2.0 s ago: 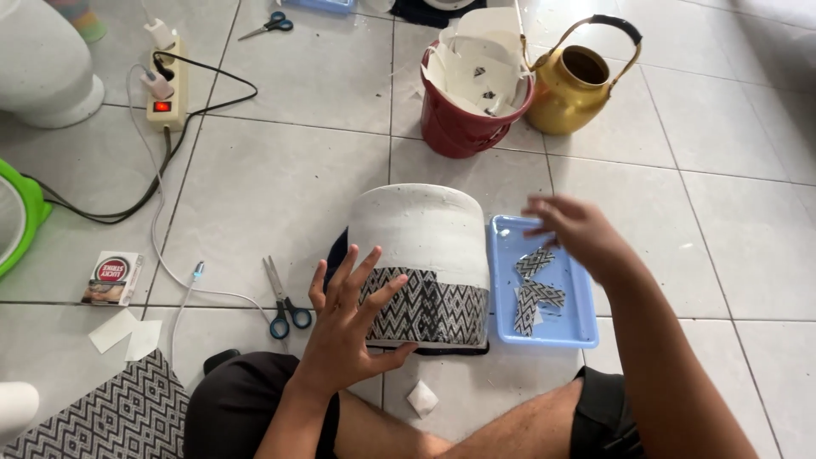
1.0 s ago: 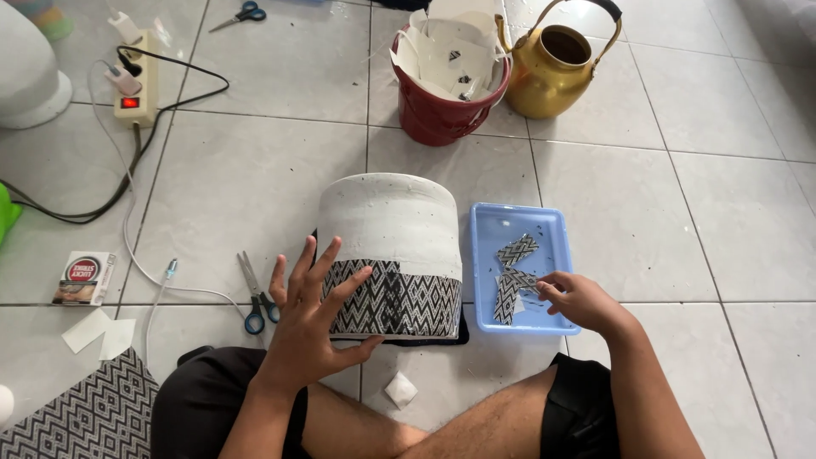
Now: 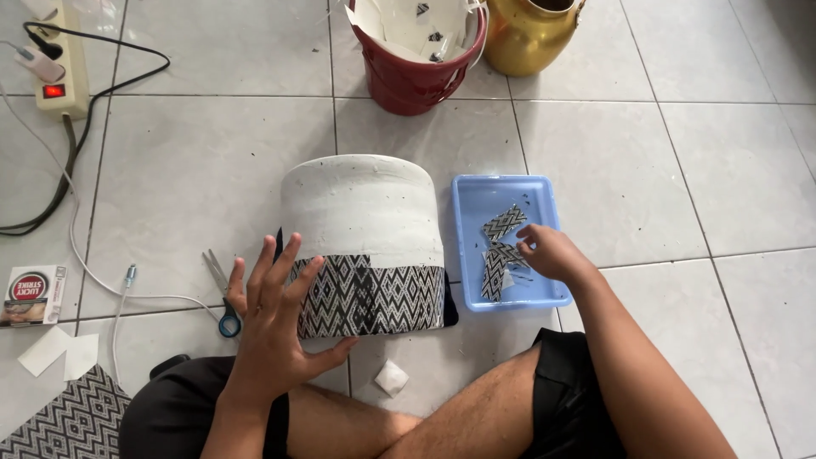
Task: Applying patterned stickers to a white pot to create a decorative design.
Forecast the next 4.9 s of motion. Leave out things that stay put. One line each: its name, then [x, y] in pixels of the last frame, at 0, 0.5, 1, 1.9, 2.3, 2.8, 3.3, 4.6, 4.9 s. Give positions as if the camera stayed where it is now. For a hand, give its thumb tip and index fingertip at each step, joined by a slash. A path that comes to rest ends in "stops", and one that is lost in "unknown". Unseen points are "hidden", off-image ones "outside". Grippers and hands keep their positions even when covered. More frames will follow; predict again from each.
black-and-white patterned sticker: [510, 256] [510, 256] [510, 256] [523, 269] [565, 249] [561, 313] [497, 336] [417, 262] [416, 262]
left hand: [358, 336]/[321, 263] [353, 339]/[288, 256] [350, 343]/[283, 260] [338, 349]/[263, 270] [336, 356]/[278, 282] [515, 330]/[507, 227] [462, 273]/[461, 183] [391, 245]/[363, 191] [389, 248]/[360, 195]
right hand: [519, 244]/[517, 237] [497, 254]/[471, 260] [521, 254]/[517, 249] [527, 258]/[528, 259] [569, 238]/[569, 237] [549, 274]/[547, 254] [499, 276]/[481, 252] [447, 244]/[435, 244] [444, 245]/[433, 244]

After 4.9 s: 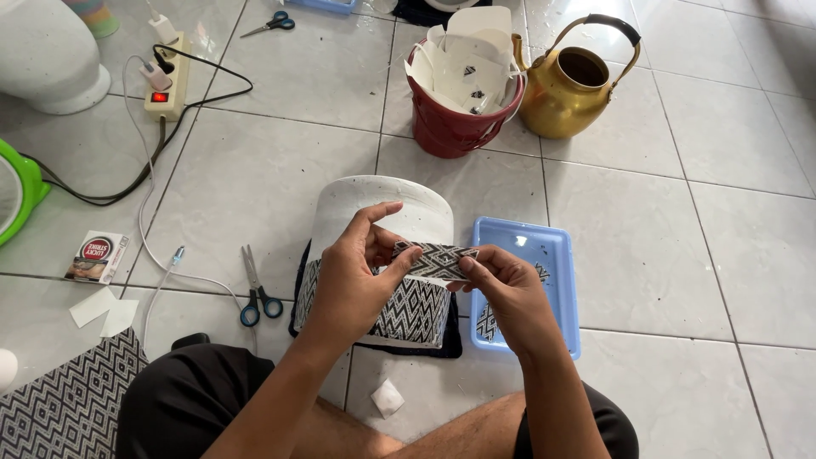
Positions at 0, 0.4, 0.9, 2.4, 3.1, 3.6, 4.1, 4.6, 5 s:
black-and-white patterned sticker: [436, 260] [431, 258] [430, 257] hidden [504, 172] [544, 144] hidden hidden hidden
black-and-white patterned sticker: [542, 274] [542, 274] [542, 274] [542, 274] [542, 274] [542, 274] [542, 274] [520, 279] [509, 281]
left hand: [414, 255]/[397, 206] [424, 275]/[388, 204] [422, 272]/[383, 195] [212, 302]/[230, 268] [239, 335]/[238, 305] [223, 318]/[238, 286] [218, 297]/[231, 269] [226, 301]/[244, 265] [220, 298]/[249, 268]
right hand: [462, 262]/[453, 262] [460, 261]/[453, 258] [457, 260]/[449, 258] [542, 268]/[545, 287] [499, 182]/[520, 166] [537, 154]/[536, 159] [559, 90]/[567, 89] [528, 264]/[539, 272] [511, 267]/[519, 273]

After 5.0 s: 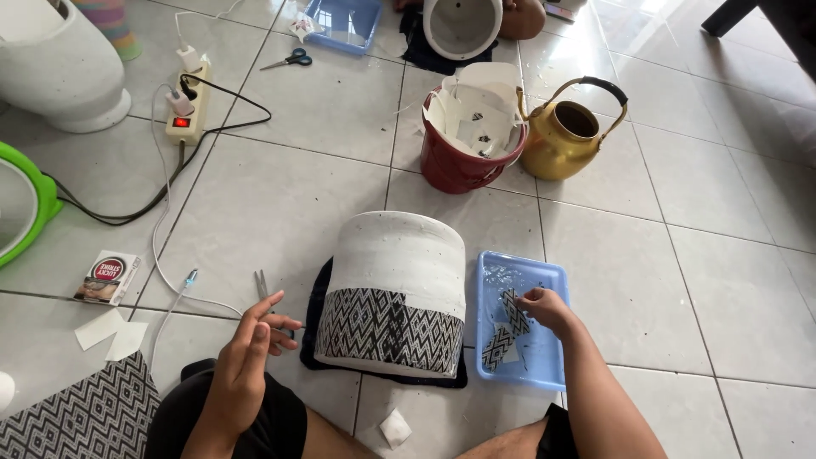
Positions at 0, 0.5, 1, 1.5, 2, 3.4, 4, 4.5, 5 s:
black-and-white patterned sticker: [515, 312] [536, 297] [509, 356] [482, 316] [497, 303] [444, 324] [489, 268] [478, 196] [453, 203]
left hand: [262, 324]/[283, 295] [261, 348]/[285, 309] [473, 371]/[459, 309] [471, 295]/[453, 261] [477, 289]/[460, 254] [430, 317]/[413, 270] [388, 374]/[323, 273] [309, 377]/[303, 371] [342, 370]/[323, 364]
right hand: [514, 299]/[521, 305] [540, 283]/[537, 284] [504, 326]/[507, 332] [486, 318]/[478, 314] [500, 310]/[490, 307] [466, 314]/[460, 321] [510, 271]/[504, 274] [493, 207]/[493, 210] [471, 215]/[470, 220]

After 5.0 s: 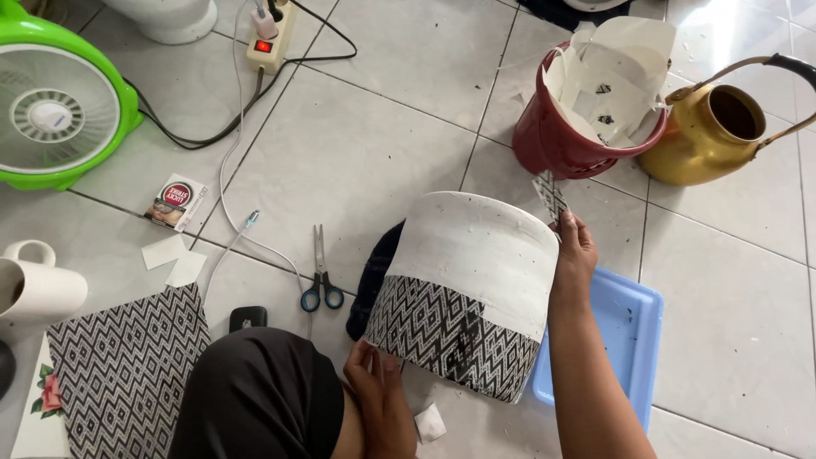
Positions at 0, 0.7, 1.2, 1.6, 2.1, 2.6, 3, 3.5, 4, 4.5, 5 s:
white pot with patterned band: [465, 293] [469, 312] [476, 308] [481, 312] [479, 355] [469, 334] [474, 333] stops
black-and-white patterned sticker: [552, 198] [561, 194] [561, 193] [594, 197] [538, 329] [468, 344] [472, 344] [471, 346] [472, 345] stops
left hand: [384, 359]/[365, 343] [370, 367]/[367, 356] [377, 358]/[400, 347] [399, 403]/[390, 384] [417, 416]/[392, 321] [434, 406]/[409, 310] [444, 414]/[427, 322] [445, 415]/[432, 326] [443, 417]/[438, 326] stops
right hand: [568, 214]/[564, 219] [587, 205]/[584, 214] [587, 200]/[585, 210] [619, 210]/[617, 216] [579, 344]/[575, 352] [500, 343]/[502, 349] [506, 339]/[505, 351] [505, 340]/[506, 349] [506, 339]/[507, 348] [523, 348]/[519, 355] [530, 355]/[526, 359]

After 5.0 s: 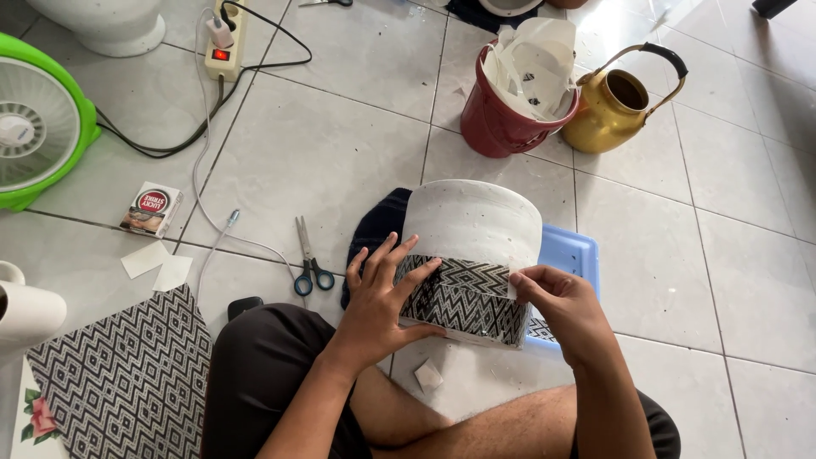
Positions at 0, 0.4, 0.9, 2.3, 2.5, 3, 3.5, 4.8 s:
black-and-white patterned sticker: [472, 277] [471, 274] [469, 275] [468, 273] [469, 273] [461, 275] [449, 275] [459, 272]
white sticker backing paper: hidden [518, 283] [520, 286] [519, 288] [519, 288] [510, 288] [502, 289] [584, 306]
left hand: [451, 339]/[441, 261] [450, 336]/[440, 260] [449, 335]/[439, 259] [443, 327]/[448, 281] [445, 327]/[449, 281] [463, 344]/[470, 284] [473, 337]/[479, 290] [449, 333]/[399, 255]
right hand: [512, 276]/[508, 283] [524, 274]/[517, 283] [534, 280]/[526, 289] [541, 287]/[540, 298] [541, 286]/[539, 297] [533, 288]/[531, 299] [528, 290]/[523, 300] [606, 305]/[604, 315]

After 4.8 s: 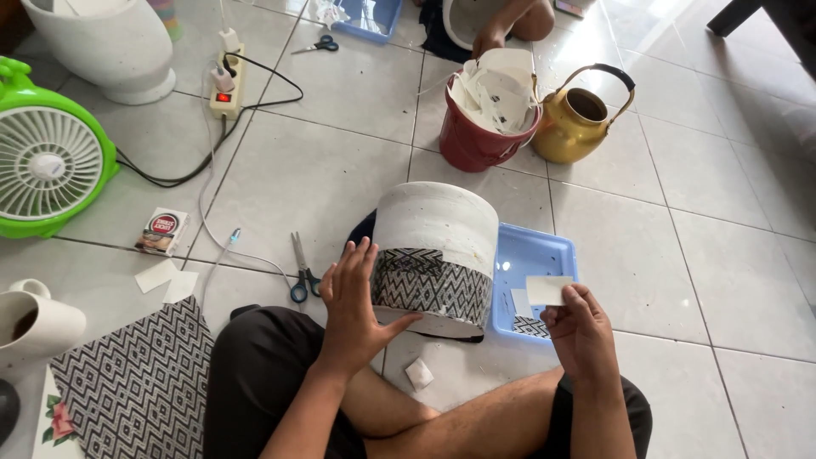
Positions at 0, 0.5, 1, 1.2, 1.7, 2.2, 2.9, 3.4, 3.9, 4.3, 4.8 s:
white pot with patterned band: [433, 259] [439, 261] [440, 262] [439, 261] [444, 258] [448, 259] [414, 249] stops
black-and-white patterned sticker: [530, 326] [530, 326] [530, 326] [530, 326] [530, 326] [539, 318] [566, 255] [515, 258] [490, 262] [486, 268] [513, 266]
white sticker backing paper: [549, 291] [544, 310] [535, 78] hidden hidden hidden hidden hidden hidden hidden hidden
left hand: [424, 317]/[375, 248] [422, 324]/[377, 244] [422, 320]/[369, 238] [422, 319]/[368, 236] [420, 320]/[370, 236] [422, 320]/[377, 233] [437, 319]/[412, 257] [483, 251]/[480, 219] [420, 243]/[444, 235] [456, 297]/[446, 254] [458, 296]/[449, 249]
right hand: [568, 288]/[568, 297] [553, 286]/[544, 288] [562, 96]/[563, 101] [560, 124]/[552, 138] [549, 317]/[544, 311] [551, 322]/[549, 325] [576, 264]/[573, 267] [517, 264]/[510, 261] [501, 257]/[491, 263] [499, 261]/[490, 270] [526, 259]/[515, 269]

